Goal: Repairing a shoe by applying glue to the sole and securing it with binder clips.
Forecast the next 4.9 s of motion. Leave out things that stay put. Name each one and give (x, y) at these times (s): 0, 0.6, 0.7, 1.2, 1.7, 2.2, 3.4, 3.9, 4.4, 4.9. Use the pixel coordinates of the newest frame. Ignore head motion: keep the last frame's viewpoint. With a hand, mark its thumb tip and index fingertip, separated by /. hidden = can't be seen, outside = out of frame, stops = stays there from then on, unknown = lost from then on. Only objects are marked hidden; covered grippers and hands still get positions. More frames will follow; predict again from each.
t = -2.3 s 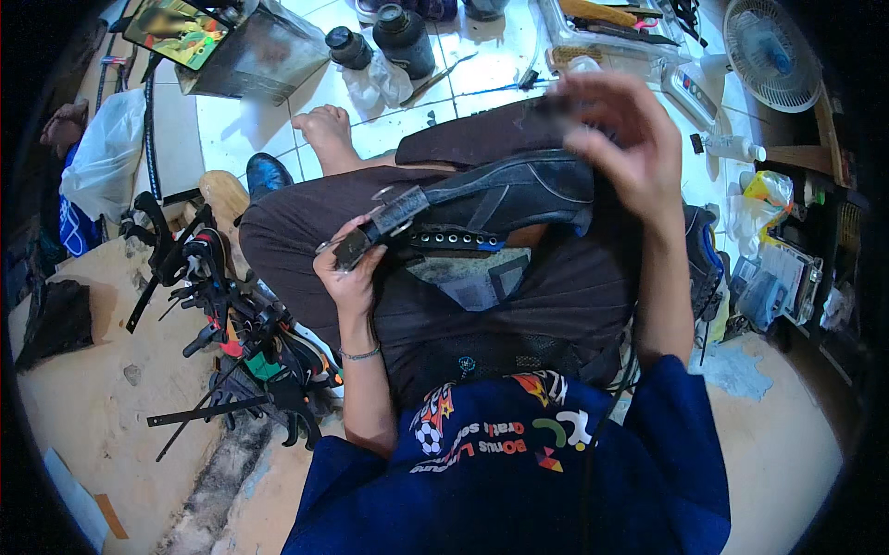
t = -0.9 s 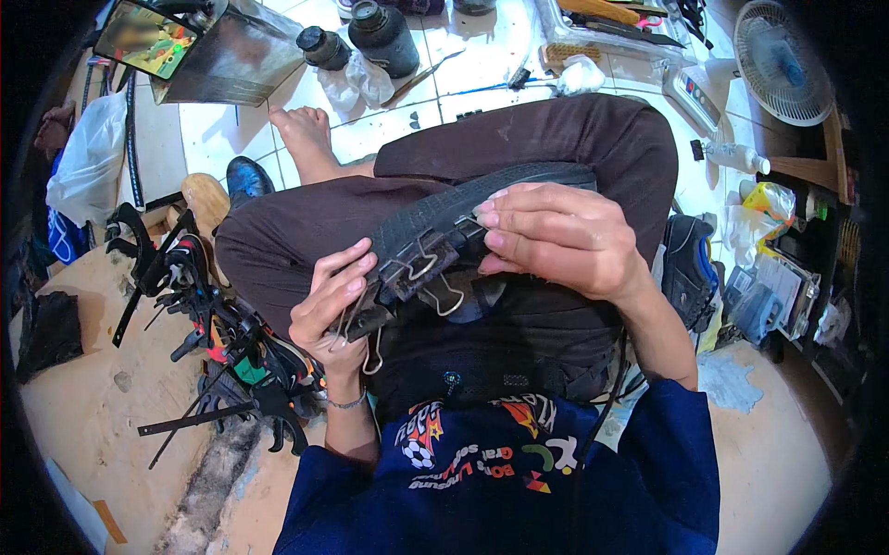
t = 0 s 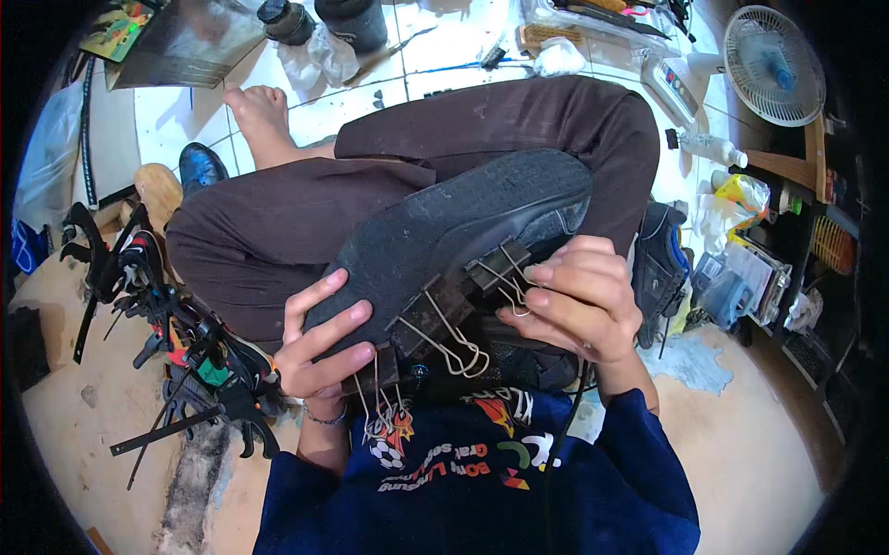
black shoe with blue lining: (444, 250) (397, 245) (393, 242) (397, 249) stops
black binder clip: (499, 269) (397, 191) (392, 192) (410, 205) stops
left hand: (361, 383)/(373, 350) (320, 259)/(294, 227) (312, 268)/(274, 235) unknown
right hand: (506, 308)/(526, 298) (467, 233)/(447, 174) (455, 224)/(441, 175) (486, 269)/(466, 198) (577, 132)/(520, 122) (309, 121)/(313, 117) (255, 127)/(256, 126) (255, 125)/(254, 125) (252, 120)/(254, 120) (247, 101)/(254, 115)

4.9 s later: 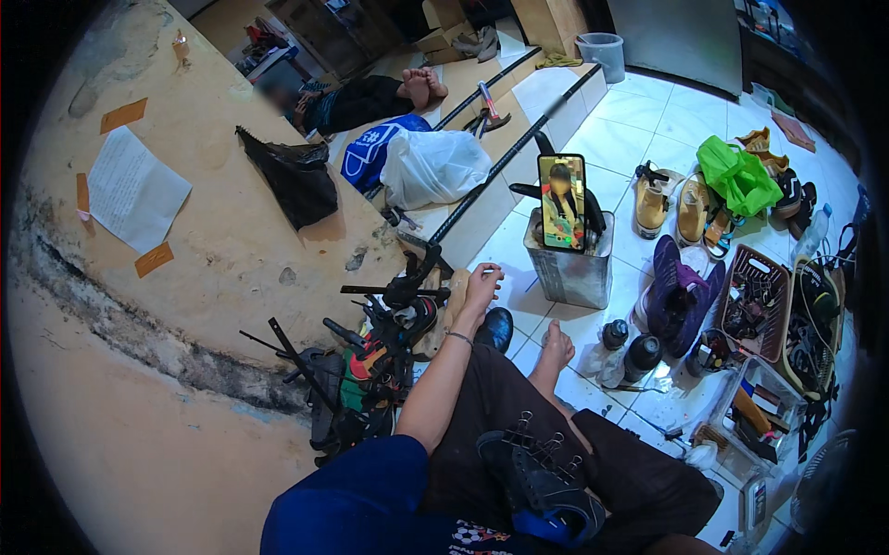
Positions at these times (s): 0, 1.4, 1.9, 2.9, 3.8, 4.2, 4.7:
black shoe with blue lining: (542, 488) (542, 488) (542, 488) (530, 494) (552, 533) (526, 533) (512, 527)
black binder clip: (572, 469) (572, 469) (572, 469) (558, 506) outside (529, 554) outside
left hand: (500, 271)/(500, 268) (520, 280)/(522, 277) (517, 301)/(523, 292) (464, 484)/(450, 463) (389, 519)/(432, 510) (481, 508)/(558, 497) (457, 516)/(547, 484)
right hand: (551, 324)/(544, 333) (556, 333)/(557, 328) (549, 325)/(547, 317) (584, 531)/(601, 498) (582, 547)/(611, 540) (565, 543)/(592, 525) outside

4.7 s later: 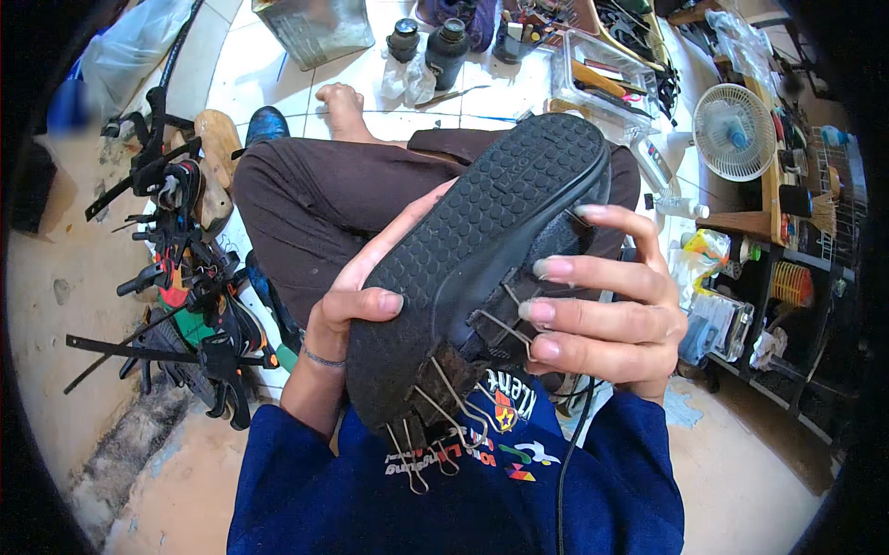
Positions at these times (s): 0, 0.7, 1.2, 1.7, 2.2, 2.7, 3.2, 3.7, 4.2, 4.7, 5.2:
black shoe with blue lining: (472, 264) (456, 307) (443, 290) (452, 231) (477, 235) (429, 263) (440, 260) (434, 255) (427, 316) (267, 261) (269, 289)
black binder clip: (501, 316) (486, 367) (448, 296) (441, 268) (405, 285) (375, 270) (409, 259) (394, 262) (350, 294) (275, 351) hidden
left hand: (399, 302)/(454, 194) (387, 352)/(467, 236) (381, 311)/(446, 240) (347, 287)/(412, 233) (381, 263)/(438, 228) (416, 214)/(446, 205) (466, 187)/(482, 204) (450, 179)/(468, 190) (441, 231)/(466, 189) (90, 291)/(125, 77) (81, 337)/(37, 216)
right hand: (539, 359)/(537, 346) (524, 374)/(562, 384) (485, 320)/(460, 295) (602, 273)/(592, 90) (535, 291)/(565, 54) (487, 269)/(463, 144) (484, 224)/(473, 172) (475, 221)/(460, 166) (468, 298)/(436, 205) (581, 301)/(579, 237) (607, 228)/(589, 162)

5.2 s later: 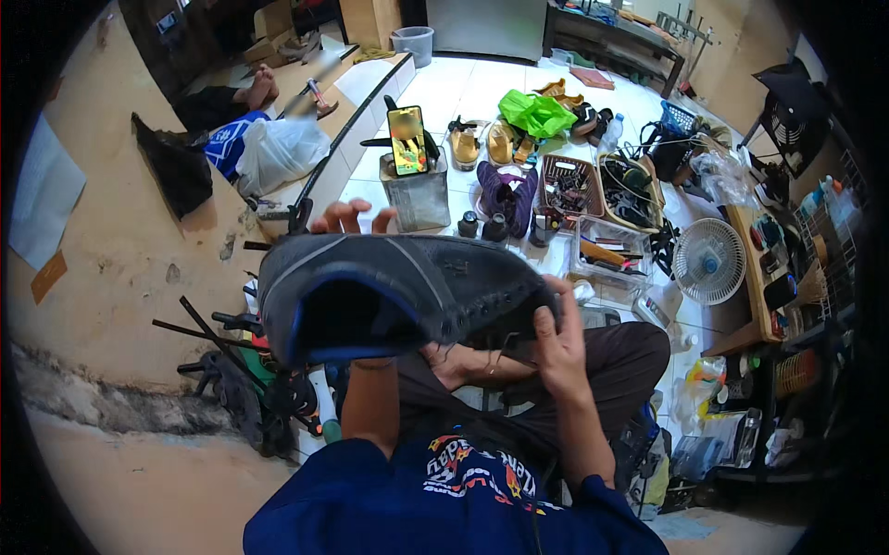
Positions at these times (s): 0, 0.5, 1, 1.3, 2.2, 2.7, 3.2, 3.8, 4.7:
black shoe with blue lining: (403, 296) (452, 318) (448, 324) (441, 364) (436, 355) (440, 346) (434, 359) (431, 359) (498, 359)
black binder clip: hidden hidden hidden hidden hidden (574, 202) (624, 219) (610, 303) (649, 383)
left hand: (301, 274)/(314, 218) (305, 290)/(330, 271) (330, 301)/(361, 301) (402, 347)/(416, 340) (438, 320)/(445, 329) (438, 313)/(446, 328) (439, 319)/(450, 320) (434, 312)/(444, 310) (492, 366)/(493, 345)
right hand: (539, 308)/(536, 284) (565, 322)/(593, 283) (520, 326)/(540, 284) (479, 330)/(481, 316) (581, 211)/(583, 215) (592, 202)/(591, 207) (630, 214)/(625, 214) (633, 286)/(617, 285) (644, 375)/(650, 364)

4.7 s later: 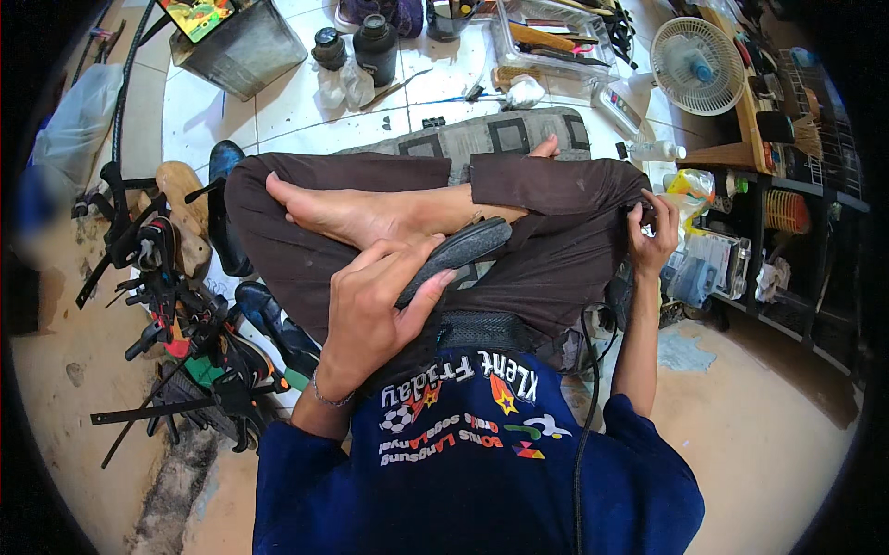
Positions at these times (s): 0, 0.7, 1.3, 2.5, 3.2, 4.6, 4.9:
black shoe with blue lining: (451, 261) (428, 236) (347, 270) (342, 252) (348, 253) (350, 263) (351, 266)
black binder clip: (647, 218) (651, 209) (575, 168) (566, 144) (570, 168) stops
left hand: (445, 276)/(435, 240) (425, 248)/(412, 222) (348, 158)/(341, 187) (379, 124)/(376, 152) (380, 126)/(381, 147) (339, 236)/(333, 231) (339, 240)/(344, 240)
right hand: (639, 206)/(646, 193) (643, 200)/(645, 193) (574, 142)/(577, 136) (560, 114)/(560, 124) (573, 139)/(568, 142) stops

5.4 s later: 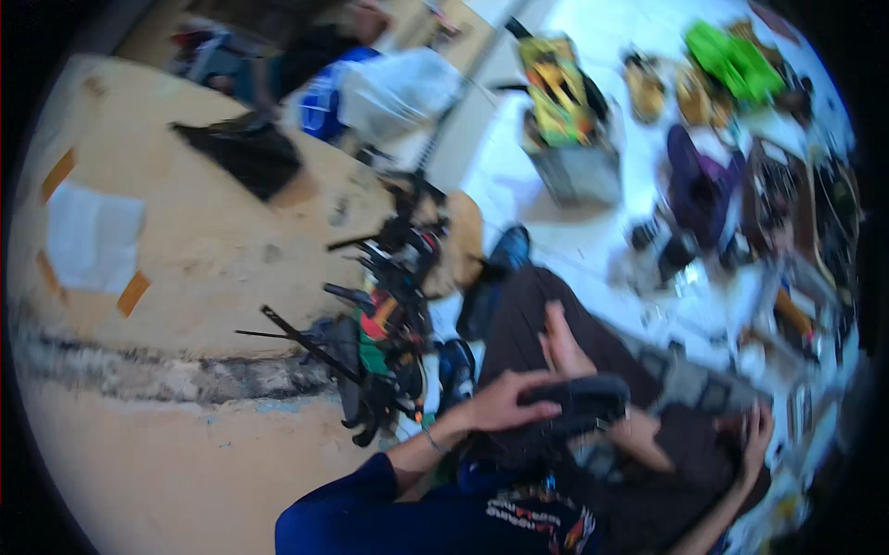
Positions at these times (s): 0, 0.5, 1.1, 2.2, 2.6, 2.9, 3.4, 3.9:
black shoe with blue lining: (549, 420) (601, 468) (600, 477) (594, 510) (579, 536) (570, 542) (553, 539) (560, 503)
black binder clip: (736, 430) (662, 490) (641, 482) (589, 531) (536, 528) (534, 525) (520, 516) (637, 461)
left hand: (556, 412)/(563, 387) (581, 474)/(593, 446) (593, 486)/(595, 458) (539, 519)/(578, 490) (526, 506)/(548, 477) (530, 517)/(542, 476) (516, 520)/(529, 470) (567, 483)/(586, 453)
right hand: (752, 408)/(752, 404) (701, 496)/(698, 474) (676, 518)/(665, 482) outside/(684, 537) outside/(634, 542) outside outside (617, 503)/(653, 461)

